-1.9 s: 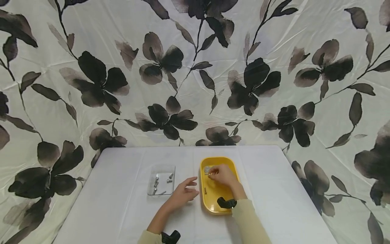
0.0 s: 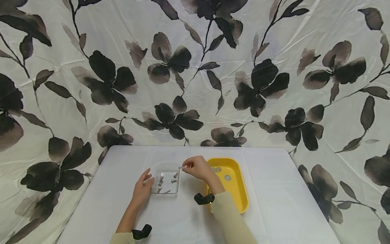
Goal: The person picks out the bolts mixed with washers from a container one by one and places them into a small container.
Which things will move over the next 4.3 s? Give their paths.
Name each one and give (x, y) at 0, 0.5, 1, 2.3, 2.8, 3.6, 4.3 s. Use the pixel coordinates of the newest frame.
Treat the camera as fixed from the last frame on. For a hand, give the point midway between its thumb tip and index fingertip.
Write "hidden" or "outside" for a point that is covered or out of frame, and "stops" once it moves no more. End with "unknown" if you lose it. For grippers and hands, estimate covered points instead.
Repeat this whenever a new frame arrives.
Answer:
small silver bolt: (182, 167) (178, 171) (172, 170) (167, 191) stops
left hand: (147, 172) (150, 176) (152, 176) (151, 178) (149, 175) (178, 175) (197, 181)
right hand: (177, 168) (173, 171) (166, 171) (167, 174) (178, 170) (199, 165) (204, 173)

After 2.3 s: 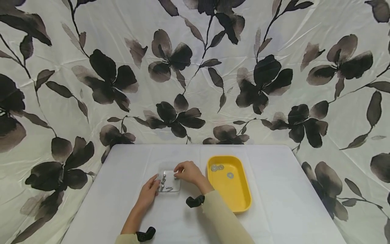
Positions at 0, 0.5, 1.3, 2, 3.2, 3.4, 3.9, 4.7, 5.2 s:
small silver bolt: (212, 189) (212, 189) (212, 189) (212, 189) (216, 180) (216, 179) (216, 179) (216, 171) (214, 163)
left hand: (154, 176) (151, 174) (180, 173) (199, 180) (206, 186) (206, 186) (206, 186) (197, 180) (171, 171)
right hand: (169, 172) (180, 168) (201, 163) (206, 172) (210, 180) (210, 179) (211, 179) (210, 173) (209, 164)

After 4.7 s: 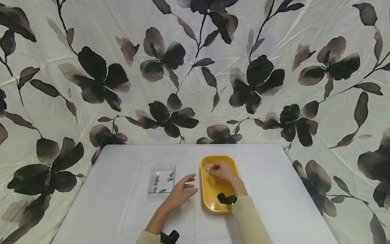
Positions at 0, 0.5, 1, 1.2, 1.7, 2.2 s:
small silver bolt: (210, 171) (208, 163) (198, 159) (193, 160) (182, 159) (171, 161)
left hand: (191, 180) (164, 171) (144, 171) (142, 174) (144, 177) (146, 178)
right hand: (204, 172) (202, 164) (193, 160) (189, 160) (178, 160) (167, 162)

